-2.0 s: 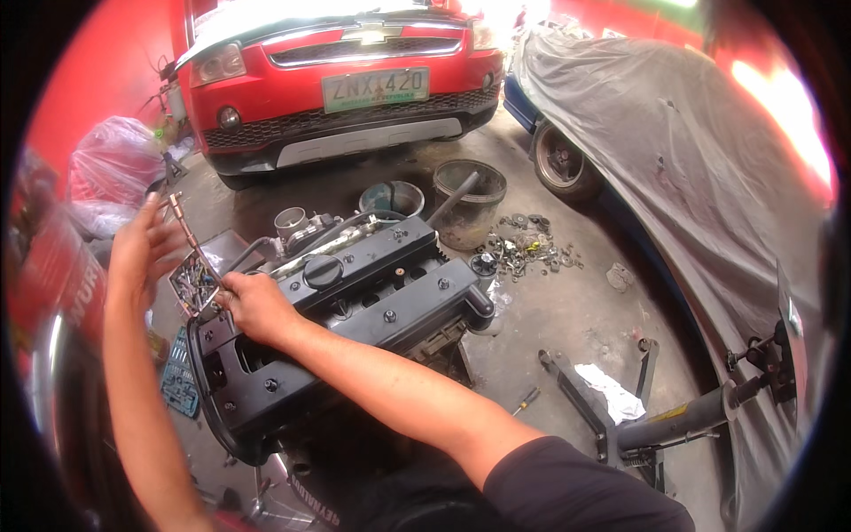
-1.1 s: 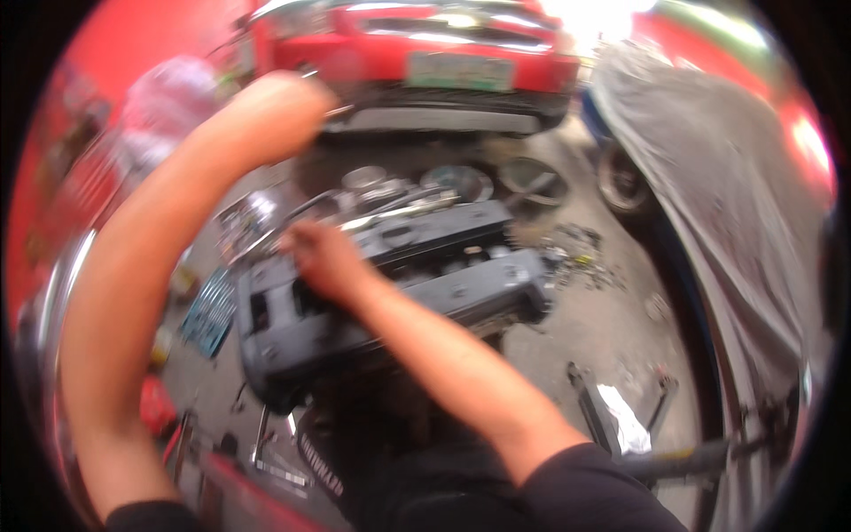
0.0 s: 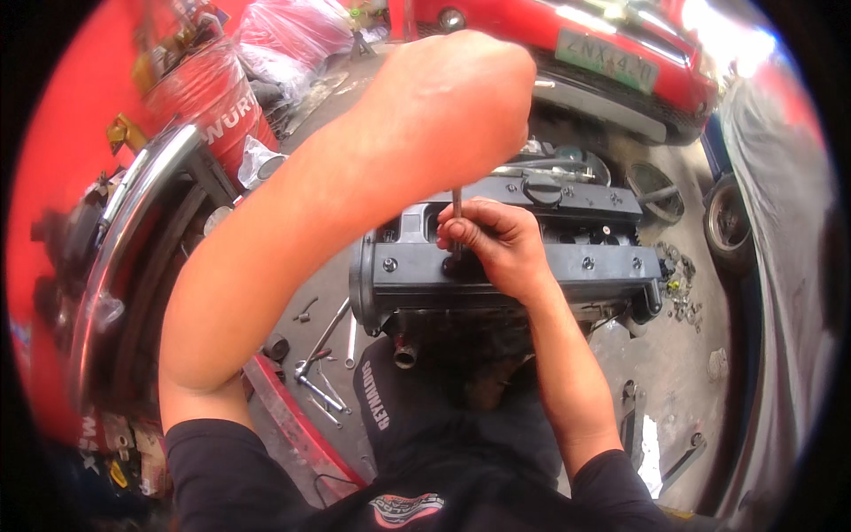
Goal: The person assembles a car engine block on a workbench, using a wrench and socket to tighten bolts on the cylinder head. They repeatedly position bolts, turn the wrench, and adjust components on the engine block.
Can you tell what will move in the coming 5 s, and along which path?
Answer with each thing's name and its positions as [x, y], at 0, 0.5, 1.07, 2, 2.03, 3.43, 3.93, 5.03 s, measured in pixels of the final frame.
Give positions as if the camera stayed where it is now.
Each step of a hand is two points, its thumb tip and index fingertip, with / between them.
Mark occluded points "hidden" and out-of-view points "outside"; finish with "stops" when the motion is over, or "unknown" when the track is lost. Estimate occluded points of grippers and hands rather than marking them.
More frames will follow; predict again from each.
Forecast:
metal socket wrench with extension bar: [457, 197] [514, 90] [462, 184] [422, 146] [424, 149] [452, 106] hidden [456, 139]
left hand: [507, 90]/[494, 92] [479, 97]/[484, 82] [529, 165]/[504, 142] [341, 143]/[356, 142] [364, 125]/[380, 127] [517, 236]/[524, 190] [556, 174]/[505, 186] [504, 293]/[486, 281]
right hand: [446, 224]/[440, 220] [436, 240]/[434, 227] [430, 241]/[435, 218] [421, 206]/[431, 202] [421, 205]/[430, 203] [434, 196]/[426, 165] [411, 185]/[409, 184] [428, 165]/[416, 173]

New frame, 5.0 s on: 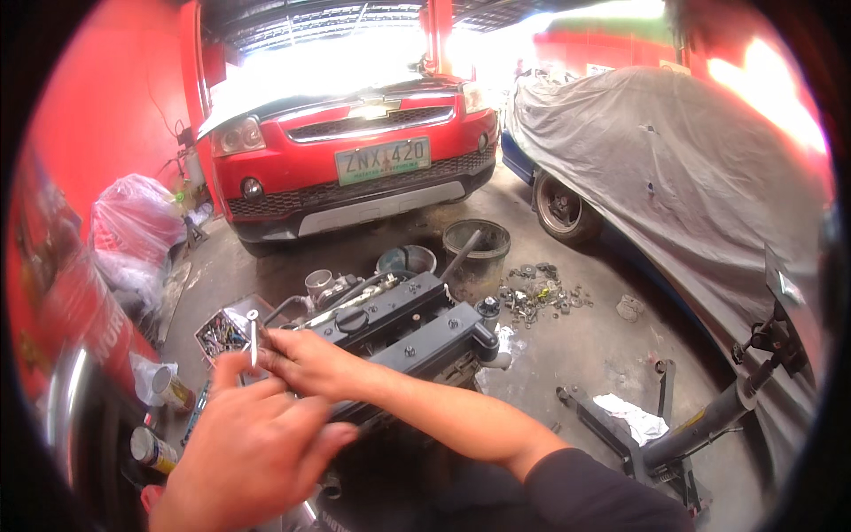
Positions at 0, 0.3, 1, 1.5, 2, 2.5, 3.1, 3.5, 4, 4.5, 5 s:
metal socket wrench with extension bar: [254, 332] [228, 344] [253, 358] [250, 363] [254, 360] [260, 360] [259, 355] [276, 345] [356, 255] [362, 279] [344, 243]
left hand: [309, 415]/[301, 413] [236, 288]/[241, 310] [211, 395]/[218, 370] [190, 316]/[210, 315] [234, 290]/[253, 295] [265, 314]/[280, 319] [279, 321]/[279, 307] [287, 281]/[290, 280] [354, 209]/[347, 224] [383, 231]/[389, 222] [317, 218]/[318, 211]
right hand: [253, 352]/[252, 359] [238, 382]/[242, 379] [279, 400]/[286, 394] [283, 405]/[286, 397] [283, 402]/[288, 396] [283, 400]/[289, 398] [287, 396]/[289, 394] [289, 372]/[288, 372] [355, 281]/[352, 285] [353, 286]/[354, 290] [351, 289]/[350, 286]

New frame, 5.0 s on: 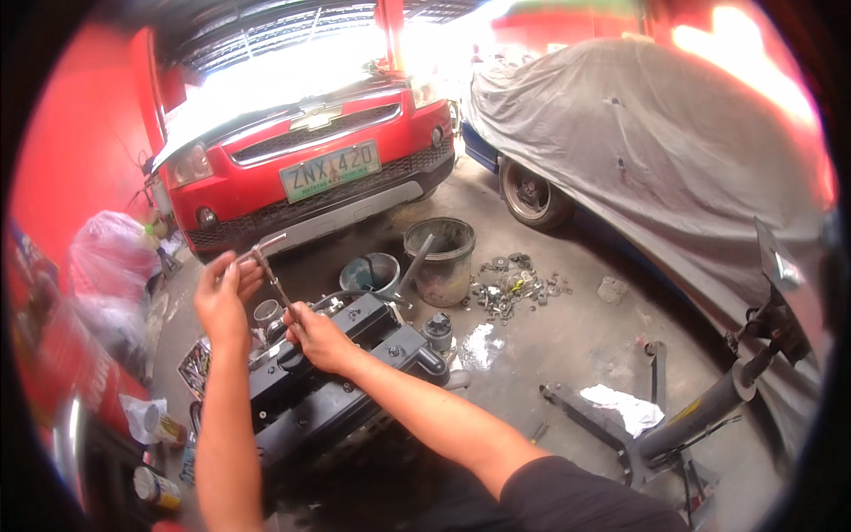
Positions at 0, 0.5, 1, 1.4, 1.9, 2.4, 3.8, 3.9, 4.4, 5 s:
metal socket wrench with extension bar: [273, 278] [282, 285] [276, 245] [281, 264] [260, 274] [261, 277] [257, 287] [249, 290] [266, 275] [273, 296]
left hand: [236, 260]/[239, 251] [298, 210]/[300, 208] [337, 284]/[341, 272] [279, 293]/[284, 268] [219, 271]/[219, 264] [294, 286]/[270, 293] [259, 255]/[238, 299] [248, 242]/[234, 288] [264, 244]/[268, 260] [266, 251]/[267, 250]
right hand: [290, 323]/[290, 319] [287, 321]/[295, 320] [283, 316]/[284, 308] [285, 313]/[284, 310] [268, 301]/[274, 308] [271, 317]/[276, 318] [273, 322]/[280, 326] stops

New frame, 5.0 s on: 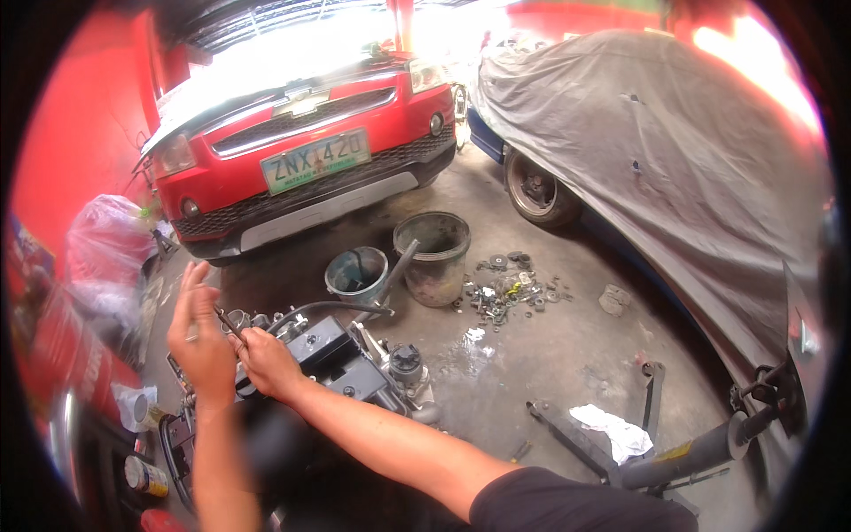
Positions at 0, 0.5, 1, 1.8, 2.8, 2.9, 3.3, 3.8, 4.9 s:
metal socket wrench with extension bar: [225, 322] [212, 311] [217, 314] [222, 340] [262, 300] [233, 314] [221, 326] [204, 298] [220, 322]
left hand: [204, 286]/[209, 280] [229, 270]/[228, 283] [185, 318]/[188, 302] [218, 303]/[224, 305] [247, 285]/[246, 275] [228, 288]/[227, 281] [187, 298]/[204, 283] [168, 316]/[183, 296] [214, 276]/[216, 269]
right hand: [235, 339]/[244, 343] [234, 339]/[245, 343] [236, 341]/[244, 341] [239, 347]/[243, 341] [239, 354]/[239, 335] [246, 356]/[247, 338] [267, 307]/[260, 296] [223, 329]/[232, 341] [223, 345]/[236, 350]

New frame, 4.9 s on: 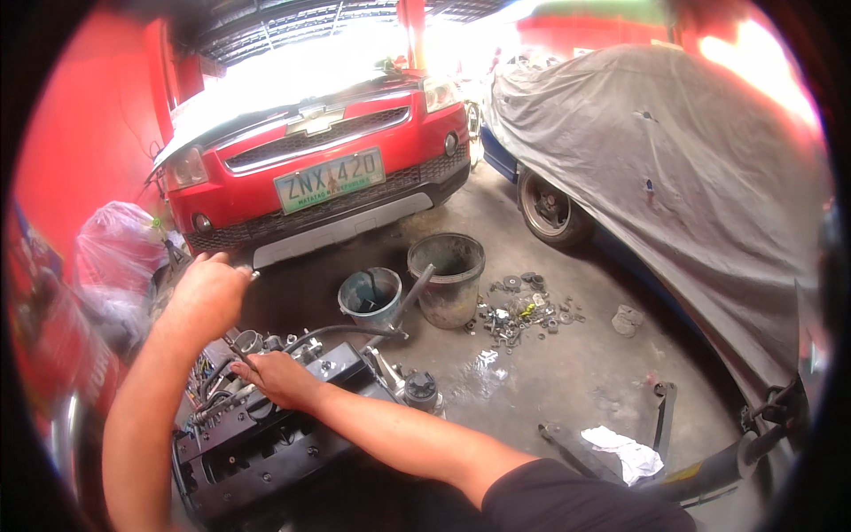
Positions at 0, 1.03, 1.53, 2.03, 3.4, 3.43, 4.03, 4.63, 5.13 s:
metal socket wrench with extension bar: [233, 344] [266, 286] [256, 244] [292, 443] [239, 400] [237, 400] [240, 404] [241, 418] [243, 429]
left hand: [227, 299]/[229, 292] [266, 292]/[253, 301] [238, 278]/[236, 267] [246, 337]/[246, 327] [192, 372]/[211, 374] [201, 365]/[219, 371] [321, 460]/[295, 446] [309, 451]/[264, 440] [285, 357]/[269, 352]
right hand: [235, 367]/[248, 372] [242, 362]/[253, 367] [238, 358]/[252, 370] [247, 409]/[287, 430] [248, 426]/[249, 421] [245, 427]/[245, 422] [239, 426]/[244, 417] [260, 441]/[271, 438] [256, 437]/[268, 437]

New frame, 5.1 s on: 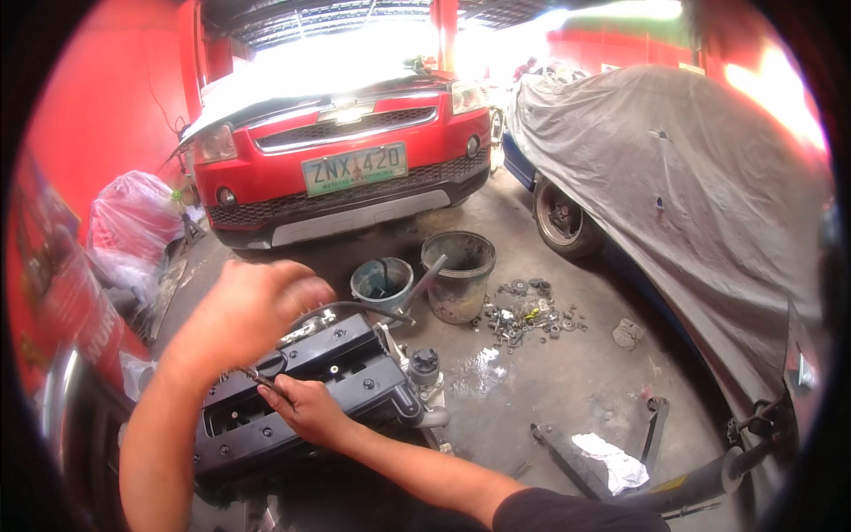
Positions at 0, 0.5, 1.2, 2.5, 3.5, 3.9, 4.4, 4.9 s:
metal socket wrench with extension bar: [255, 376] [251, 354] [284, 344] hidden [265, 337] [258, 359] [257, 361] [259, 373]
left hand: [310, 305]/[294, 303] [193, 289]/[196, 325] [284, 313]/[287, 298] [333, 389]/[318, 382] [270, 305]/[272, 301] [268, 393]/[241, 384] [260, 315]/[243, 333] [263, 374]/[249, 329]
right hand: [264, 390]/[275, 392] [268, 386]/[276, 389] [250, 362]/[249, 346] [231, 348]/[234, 345] [249, 371]/[254, 369] [257, 382]/[274, 390] [261, 384]/[279, 395] [259, 375]/[269, 383]

